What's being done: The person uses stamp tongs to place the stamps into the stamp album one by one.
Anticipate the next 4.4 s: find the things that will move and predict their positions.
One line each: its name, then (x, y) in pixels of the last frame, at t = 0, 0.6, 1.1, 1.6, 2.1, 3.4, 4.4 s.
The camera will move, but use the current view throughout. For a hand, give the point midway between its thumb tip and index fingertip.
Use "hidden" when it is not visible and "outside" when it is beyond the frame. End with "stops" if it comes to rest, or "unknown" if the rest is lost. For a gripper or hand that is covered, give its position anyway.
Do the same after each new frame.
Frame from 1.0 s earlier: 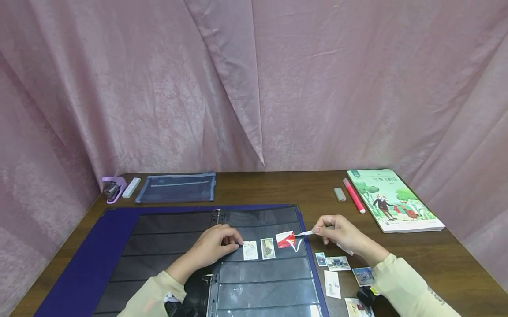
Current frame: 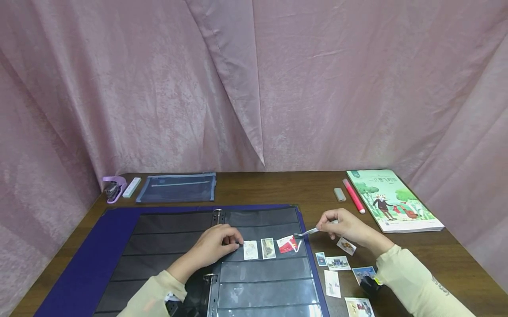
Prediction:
metal stamp tongs: (314, 230) (309, 232) (309, 232) (316, 231) (332, 239) (343, 253) (343, 254)
left hand: (238, 244) (238, 244) (237, 243) (238, 244) (242, 257) (237, 272) (237, 272)
right hand: (315, 228) (310, 230) (309, 230) (319, 230) (336, 239) (343, 251) (343, 253)

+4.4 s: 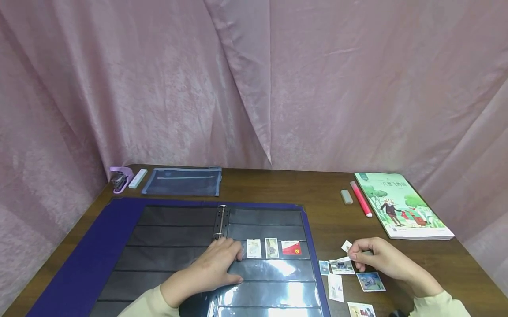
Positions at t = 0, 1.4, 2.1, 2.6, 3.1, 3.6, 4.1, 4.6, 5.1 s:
metal stamp tongs: (348, 258) (324, 244) (295, 241) (278, 244) (273, 247) (272, 251) (268, 252) (270, 252) (282, 245)
small blue stamp: (325, 267) (302, 254) (272, 250) (257, 253) (252, 258) (249, 264) stops
right hand: (348, 257) (328, 242) (296, 239) (280, 243) (275, 245) (273, 249) (269, 251) (271, 249) (284, 242)

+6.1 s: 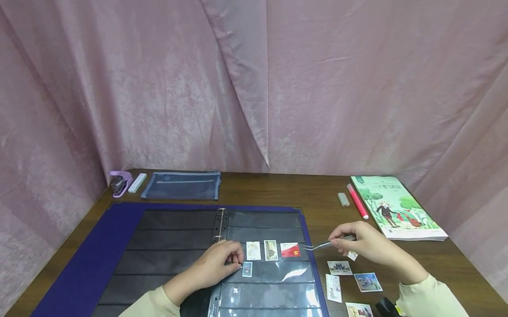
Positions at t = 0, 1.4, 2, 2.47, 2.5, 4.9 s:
metal stamp tongs: (326, 244) (369, 262) (369, 265) (368, 264) (368, 264) (300, 240)
wide stamp with dark building picture: (340, 268) (340, 268) (340, 268) (340, 268) (340, 268) (272, 251)
right hand: (328, 241) (369, 261) (369, 264) (370, 263) (370, 263) (300, 239)

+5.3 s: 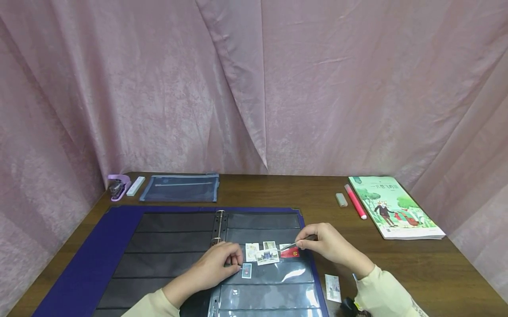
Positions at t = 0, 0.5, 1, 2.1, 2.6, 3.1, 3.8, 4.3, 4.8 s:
metal stamp tongs: (294, 245) (291, 249) (292, 252) (299, 251) (315, 242) (334, 242) (363, 243) stops
wide stamp with dark building picture: (268, 256) (266, 264) (266, 267) (267, 271) stops
right hand: (294, 242) (291, 250) (292, 252) (299, 250) (314, 242) (336, 241) (362, 243) stops

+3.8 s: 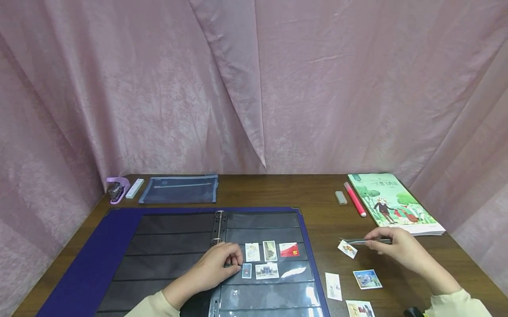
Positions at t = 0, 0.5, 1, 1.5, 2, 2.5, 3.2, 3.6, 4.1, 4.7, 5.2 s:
metal stamp tongs: (363, 241) (366, 241) (366, 243) (365, 243) (367, 246) (375, 251) (371, 250) (364, 247) stops
white stamp with orange figure: (348, 249) (348, 249) (348, 249) (348, 251) (348, 253) (348, 253) (345, 256) (344, 255) (344, 256) (344, 261) (341, 257)
right hand: (362, 241) (365, 240) (364, 242) (364, 243) (368, 244) (374, 249) (372, 248) (364, 245) stops

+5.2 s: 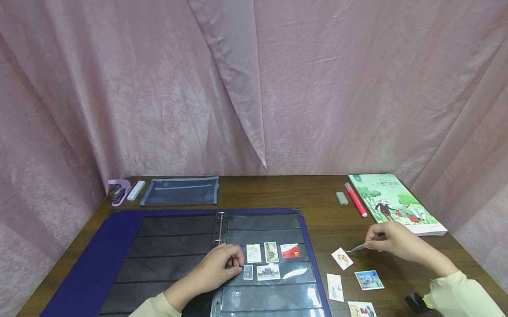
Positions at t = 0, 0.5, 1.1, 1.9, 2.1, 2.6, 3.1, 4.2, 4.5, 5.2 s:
metal stamp tongs: (363, 247) (363, 244) (347, 243) (321, 243) (319, 248) (316, 255) (318, 258) (309, 251) stops
white stamp with orange figure: (342, 258) (339, 251) (321, 250) (296, 247) (294, 252) (292, 259) (293, 265) (291, 266) (291, 269) (290, 272)
right hand: (363, 245) (365, 242) (349, 243) (323, 244) (320, 249) (318, 254) (320, 259) (308, 251) stops

